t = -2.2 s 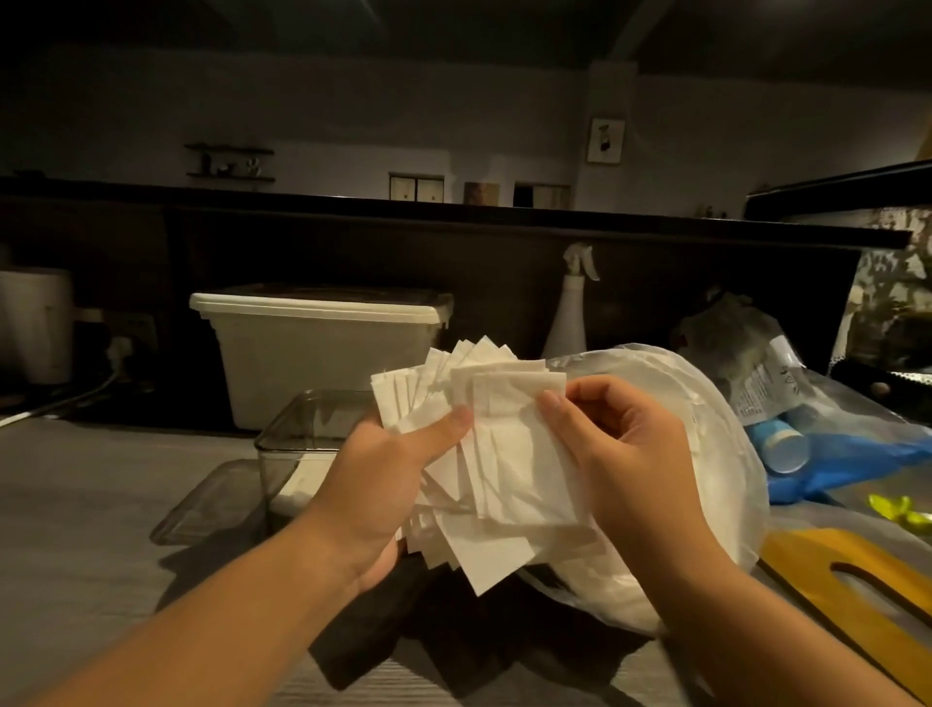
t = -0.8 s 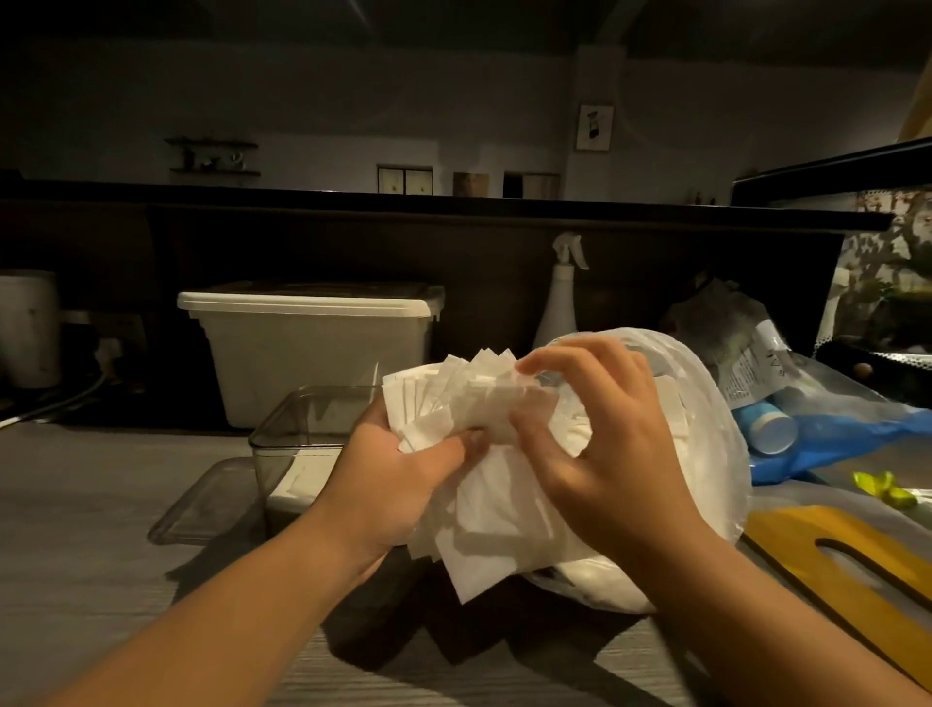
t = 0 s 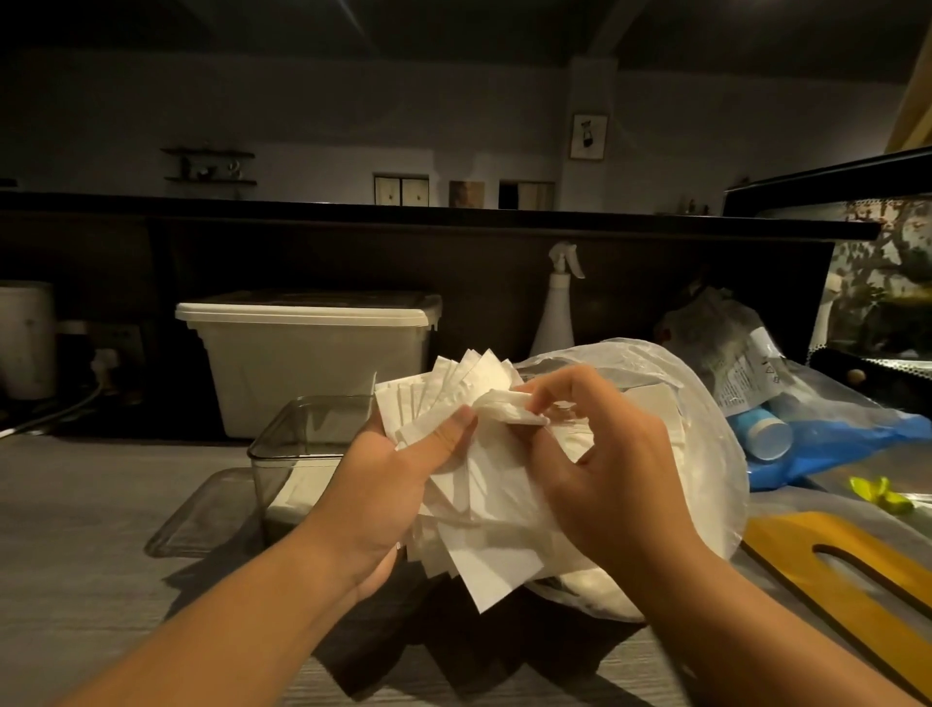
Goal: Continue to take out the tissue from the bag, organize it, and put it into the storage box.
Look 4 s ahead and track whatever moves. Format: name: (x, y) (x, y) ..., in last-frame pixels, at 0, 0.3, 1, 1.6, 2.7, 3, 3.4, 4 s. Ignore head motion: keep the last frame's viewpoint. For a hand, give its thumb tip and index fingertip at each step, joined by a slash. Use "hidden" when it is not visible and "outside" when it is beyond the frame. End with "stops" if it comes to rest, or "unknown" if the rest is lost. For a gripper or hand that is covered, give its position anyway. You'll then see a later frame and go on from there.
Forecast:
stack of white folded tissues: (478, 469) (472, 472) (470, 475) (478, 474) (476, 463) (483, 473) (489, 486) (487, 485)
left hand: (474, 419)/(484, 407) (467, 415)/(475, 404) (466, 410)/(473, 398) (471, 420)/(474, 401) (457, 405)/(455, 393) (440, 408)/(461, 396) (501, 442)/(507, 410) (453, 430)/(492, 421)
right hand: (515, 424)/(522, 408) (512, 425)/(517, 412) (504, 434)/(517, 427) (501, 417)/(511, 412) (507, 412)/(517, 405) (522, 394)/(527, 392) (515, 399)/(528, 400) (505, 411)/(518, 394)

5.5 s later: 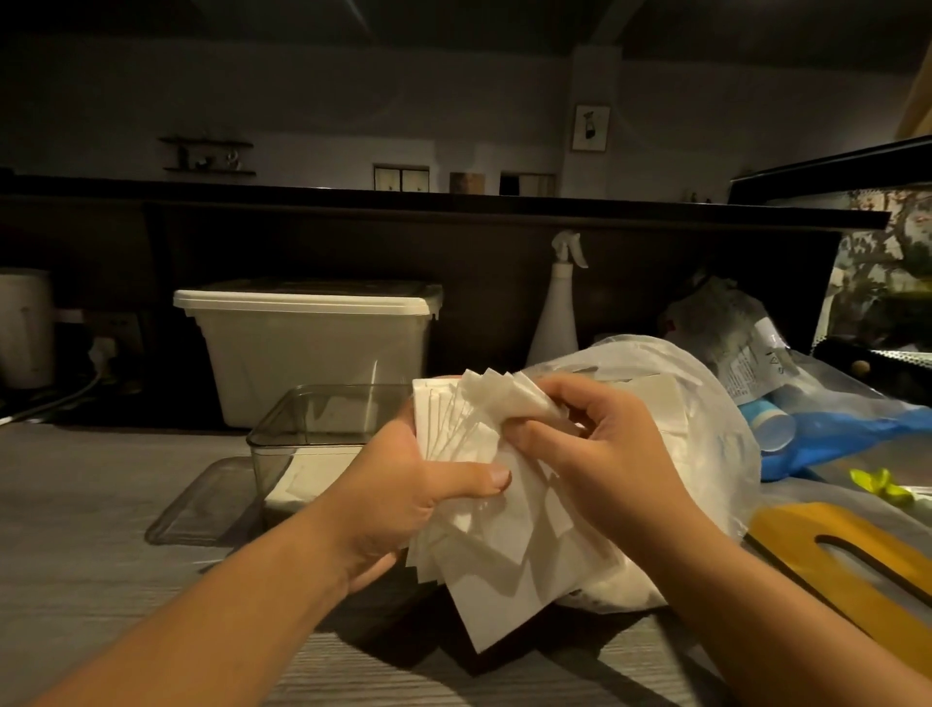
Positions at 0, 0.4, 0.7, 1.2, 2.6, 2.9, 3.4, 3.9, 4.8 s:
stack of white folded tissues: (498, 496) (505, 470) (509, 457) (489, 411) (471, 423) (466, 431) (474, 466) (472, 457) (472, 479)
left hand: (509, 488)/(495, 408) (507, 534)/(503, 410) (506, 518)/(505, 361) (451, 439)/(432, 336) (435, 391)/(442, 353) (441, 398)/(430, 350) (461, 398)/(508, 392) (493, 404)/(514, 393) (486, 509)/(480, 376)
right hand: (506, 410)/(502, 388) (530, 389)/(539, 372) (561, 366)/(561, 350) (589, 379)/(577, 368) (537, 419)/(525, 382) (526, 427)/(527, 404) (472, 450)/(483, 422) (489, 423)/(496, 403) (473, 479)/(472, 378)

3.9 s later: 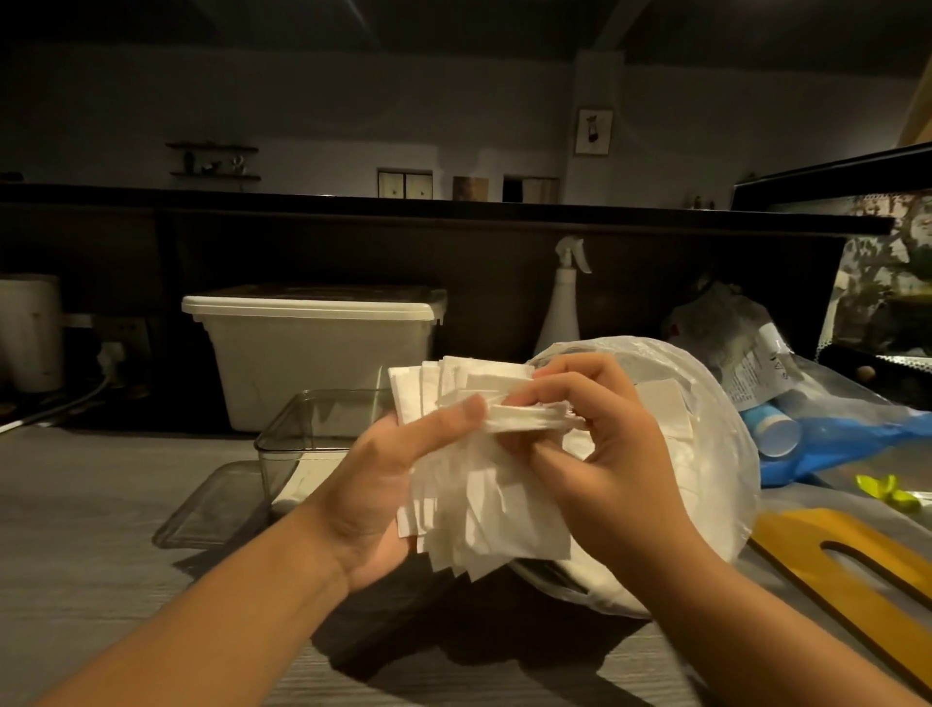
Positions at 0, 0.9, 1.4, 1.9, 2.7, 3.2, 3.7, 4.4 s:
stack of white folded tissues: (478, 464) (478, 485) (470, 453) (381, 581) (388, 603) (392, 607) (399, 604) (390, 579)
left hand: (499, 411)/(519, 399) (491, 515)/(485, 382) (473, 508)/(448, 409) (387, 636)/(352, 480) (373, 639)/(367, 482) (388, 651)/(377, 493) (373, 638)/(373, 490) (376, 618)/(358, 472)
right hand: (494, 430)/(501, 410) (479, 485)/(478, 385) (493, 464)/(508, 375) (415, 649)/(408, 531) (416, 567)/(421, 521) (454, 550)/(449, 554) (448, 661)/(447, 491) (412, 635)/(416, 488)

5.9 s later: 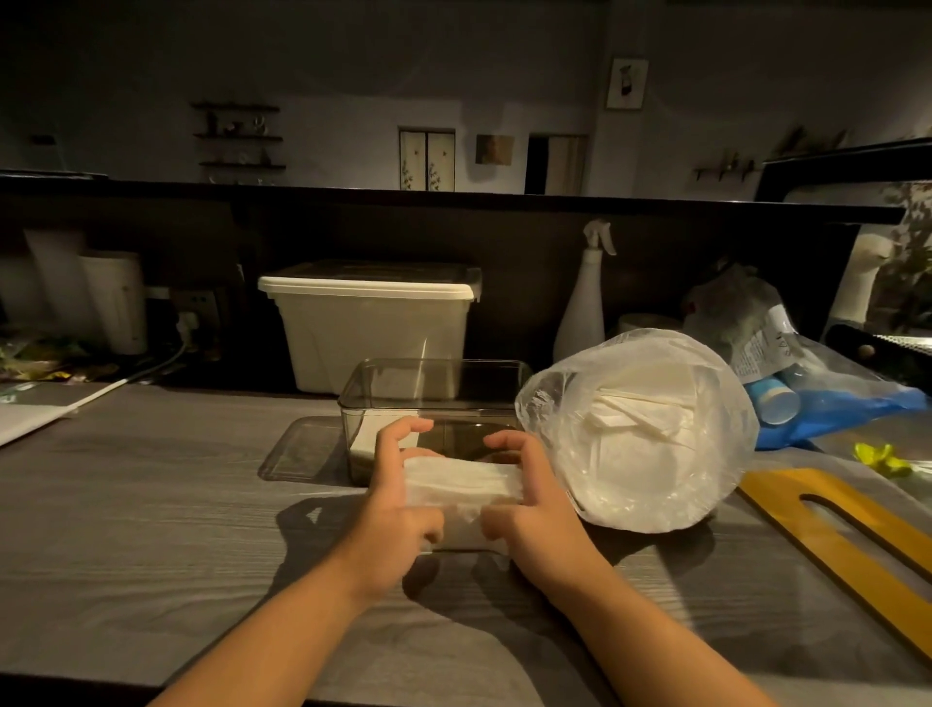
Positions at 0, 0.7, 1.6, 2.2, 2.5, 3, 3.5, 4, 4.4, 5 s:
stack of white folded tissues: (462, 500) (466, 505) (465, 495) (466, 497) (463, 495) (447, 378) (404, 324) (392, 378) (392, 395) (394, 403)
left hand: (444, 528)/(438, 419) (434, 521)/(437, 427) (439, 525)/(441, 421) (424, 516)/(420, 442) (420, 510)/(414, 451) (397, 396)/(380, 339) (371, 346)/(353, 316) (364, 400)/(385, 346) (370, 423)/(400, 367) (368, 432)/(389, 401)
right hand: (482, 527)/(479, 440) (494, 519)/(493, 439) (484, 512)/(487, 448) (498, 509)/(497, 477) (498, 507)/(494, 480) (483, 378)/(490, 357) (438, 310)/(448, 296) (412, 366)/(421, 365) (413, 393)/(418, 390) (398, 396)/(424, 395)

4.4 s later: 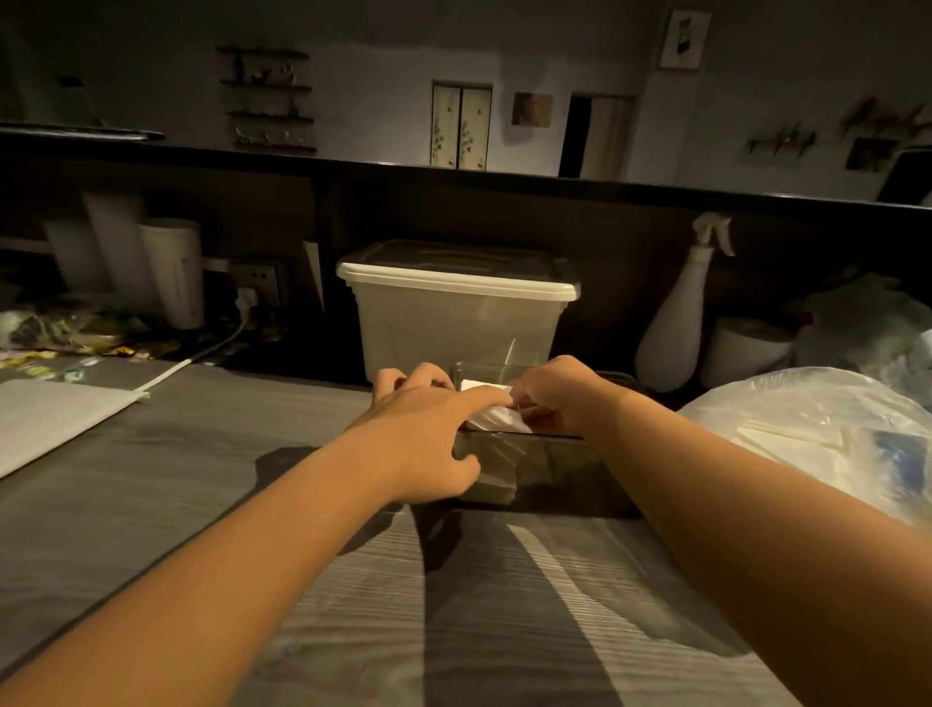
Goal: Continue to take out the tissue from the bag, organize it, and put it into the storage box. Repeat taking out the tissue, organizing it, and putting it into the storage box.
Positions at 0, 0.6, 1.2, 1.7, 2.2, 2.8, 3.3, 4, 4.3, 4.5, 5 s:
stack of white folded tissues: (492, 410) (490, 415) (480, 429) (488, 426) stops
bunch of white folded tissues: (794, 455) (794, 455) (794, 455) (794, 455) (794, 455) (794, 455) (762, 462) (807, 477) (776, 475) (769, 468) (767, 469)
translucent white plastic bag: (815, 445) (815, 445) (815, 445) (815, 445) (798, 513) (777, 482) (780, 484) (815, 494) (803, 491) stops
left hand: (481, 448)/(515, 386) (477, 456)/(491, 418) (460, 453)/(469, 432) (523, 404)/(541, 388) (689, 452)/(714, 430) (694, 470)/(759, 406) (694, 467)/(752, 418) (705, 465)/(777, 446) (700, 467)/(775, 450) (704, 465)/(774, 448) (708, 465)/(778, 447)
right hand: (506, 404)/(510, 400) (488, 405)/(511, 403) (487, 409)/(481, 408) (551, 367)/(530, 366) (727, 421)/(729, 433) (760, 448)/(737, 423) (774, 440)/(745, 424) (821, 489)/(771, 457) (785, 521)/(734, 415) (780, 483)/(747, 405) (779, 475)/(747, 409)

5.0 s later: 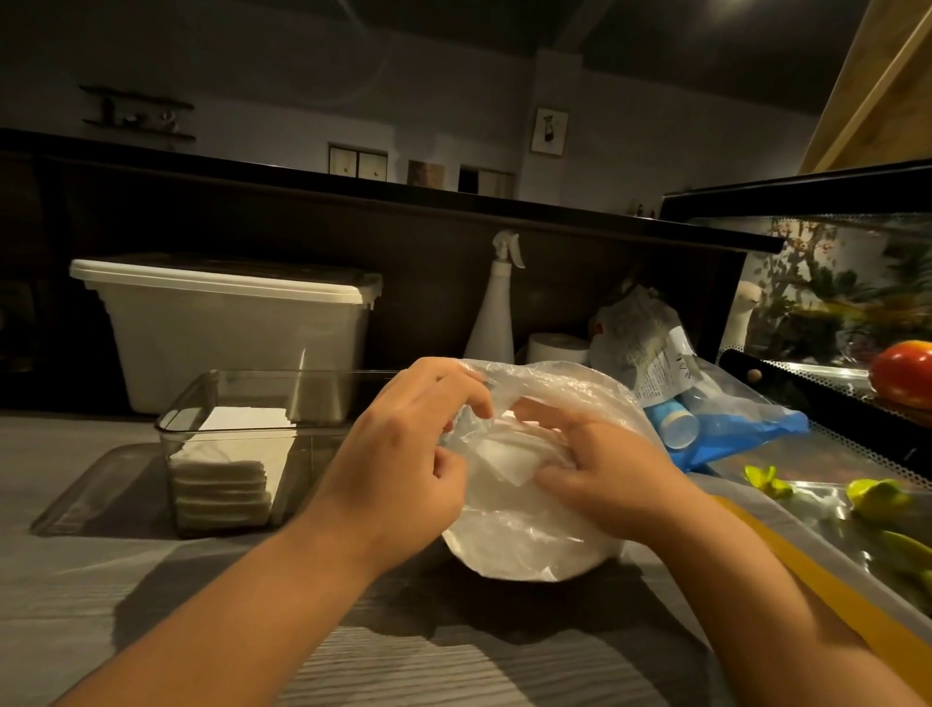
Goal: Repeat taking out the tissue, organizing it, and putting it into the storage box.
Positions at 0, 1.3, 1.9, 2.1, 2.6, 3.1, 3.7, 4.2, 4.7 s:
bunch of white folded tissues: (517, 452) (523, 472) (514, 481) (508, 483) (514, 462) (478, 359) (394, 450) (394, 490) (391, 489)
translucent white plastic bag: (539, 471) (545, 487) (544, 481) (543, 483) (544, 471) (523, 493) stops
left hand: (443, 448)/(491, 414) (449, 461)/(513, 427) (447, 469)/(509, 445) (445, 472)/(508, 448) (440, 455)/(491, 410) (373, 265)/(466, 320) (404, 442)/(429, 437) (418, 475)/(428, 453) (422, 480)/(432, 450)
right hand: (532, 458)/(505, 394) (536, 588)/(466, 442) (544, 493)/(474, 440) (507, 479)/(470, 430) (525, 437)/(478, 398) (514, 331)/(493, 316) (450, 400)/(470, 378) (410, 439)/(435, 368) (428, 428)/(448, 419)

